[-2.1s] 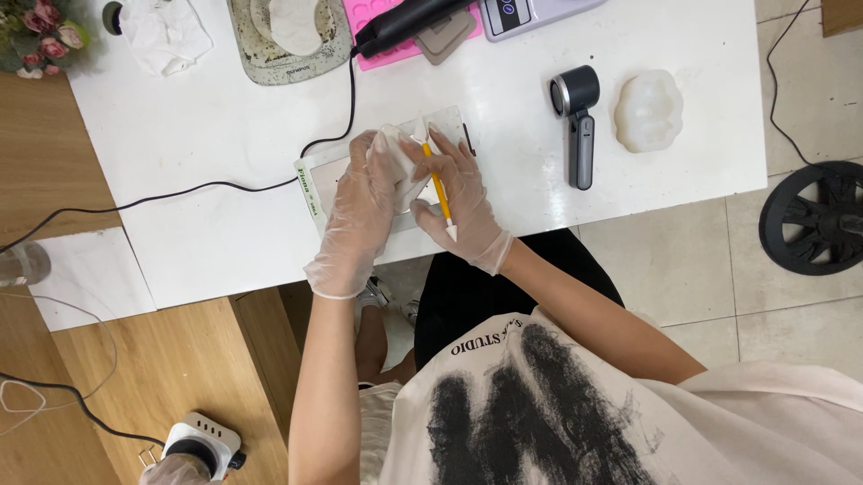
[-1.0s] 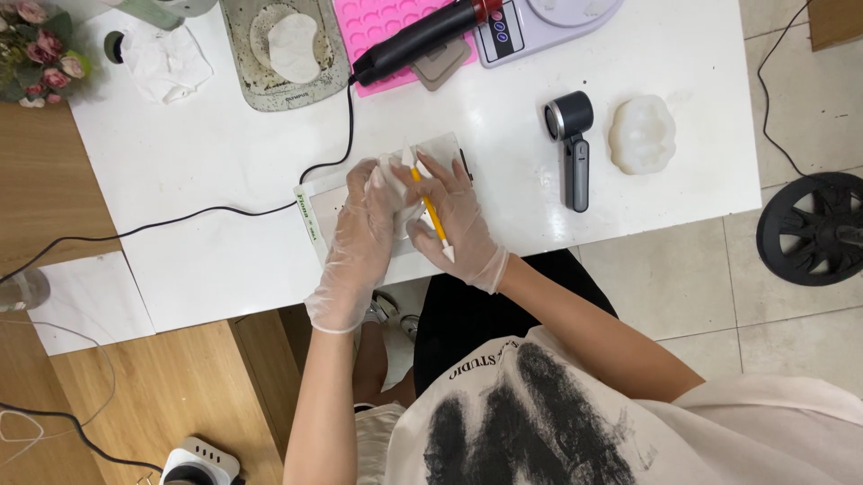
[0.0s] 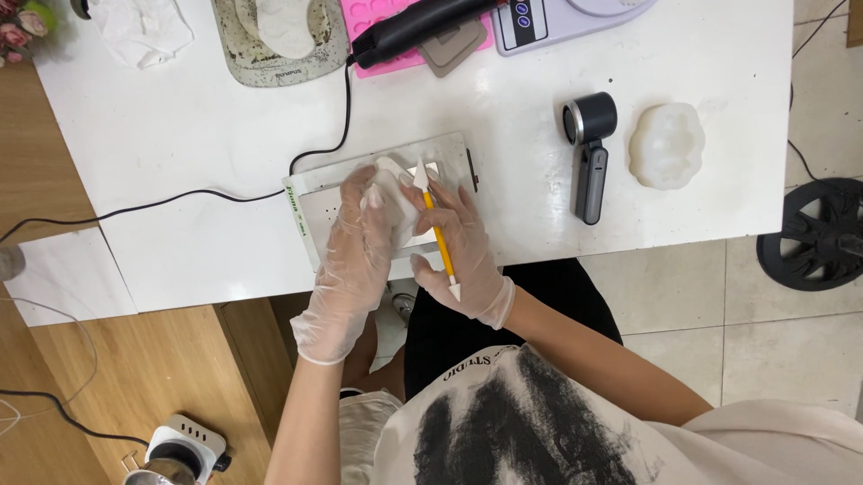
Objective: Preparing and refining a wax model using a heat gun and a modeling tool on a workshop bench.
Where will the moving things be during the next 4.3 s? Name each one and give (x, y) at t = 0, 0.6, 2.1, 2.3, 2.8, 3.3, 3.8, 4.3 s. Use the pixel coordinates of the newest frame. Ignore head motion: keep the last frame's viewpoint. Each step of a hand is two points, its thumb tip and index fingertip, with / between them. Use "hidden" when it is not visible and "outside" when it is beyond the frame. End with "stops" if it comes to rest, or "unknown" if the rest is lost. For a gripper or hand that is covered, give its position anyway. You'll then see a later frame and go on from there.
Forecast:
yellow modeling tool with white tips: (437, 230) (439, 239) (459, 229) (460, 235) (446, 250) (497, 235) (488, 252) (446, 234)
translucent white wax model with square base: (395, 197) (395, 208) (394, 211) (396, 212) (396, 213) (391, 224) (374, 239) (390, 220)
left hand: (373, 198)/(370, 168) (374, 203)/(376, 175) (373, 207)/(369, 175) (374, 207)/(369, 176) (368, 209)/(367, 176) (354, 209)/(345, 181) (333, 252)/(314, 207) (416, 247)/(339, 191)
right hand: (422, 259)/(424, 230) (417, 265)/(420, 235) (454, 216)/(455, 226) (452, 223)/(452, 227) (439, 242)/(437, 241) (488, 229)/(482, 222) (473, 253)/(464, 244) (406, 255)/(423, 227)

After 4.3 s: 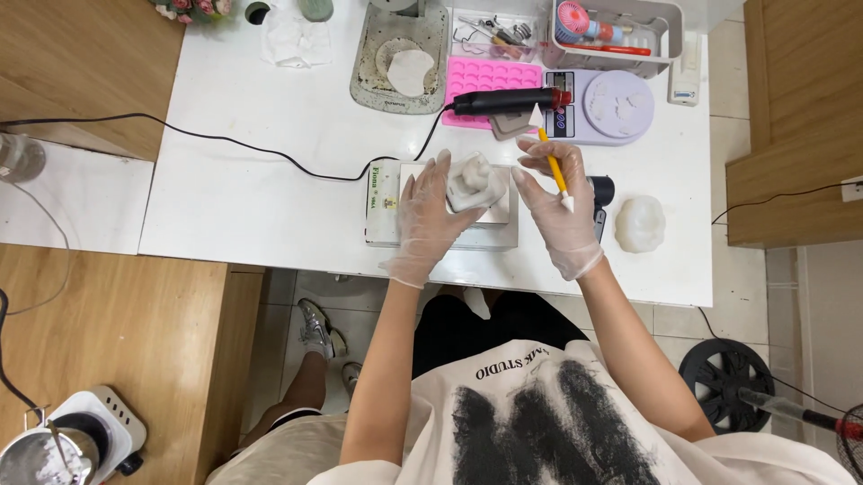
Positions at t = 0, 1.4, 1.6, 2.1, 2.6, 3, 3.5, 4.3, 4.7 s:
yellow modeling tool with white tips: (552, 159) (521, 145) (525, 142) (532, 140) (520, 141) (517, 143) (526, 141) (588, 158) (556, 199)
translucent white wax model with square base: (473, 185) (478, 175) (478, 172) (481, 170) (476, 173) (474, 177) (478, 175) (494, 156) (502, 152)
left hand: (484, 212)/(444, 153) (492, 192)/(453, 139) (494, 191)/(452, 136) (493, 197)/(456, 132) (487, 196)/(452, 142) (492, 200)/(456, 147) (488, 192)/(458, 146) (490, 177)/(466, 133) (504, 168)/(482, 119)
right hand: (513, 175)/(535, 154) (491, 160)/(501, 144) (495, 157)/(506, 140) (501, 153)/(516, 138) (490, 160)/(504, 142) (484, 160)/(500, 142) (490, 160)/(507, 138) (554, 169)/(568, 157) (544, 213)/(551, 195)

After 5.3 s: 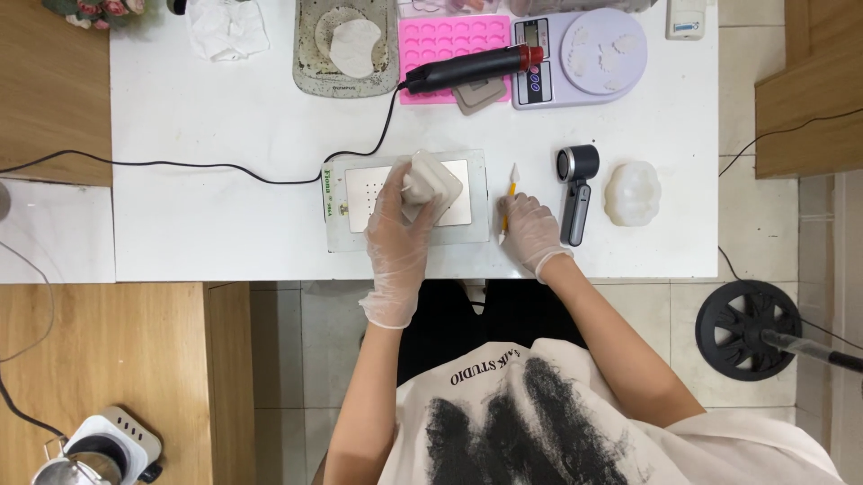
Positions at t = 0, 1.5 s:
translucent white wax model with square base: (430, 186) (319, 268)
left hand: (436, 198)/(407, 160) (356, 280)/(271, 258)
right hand: (510, 223)/(511, 204) (518, 209)/(509, 181)

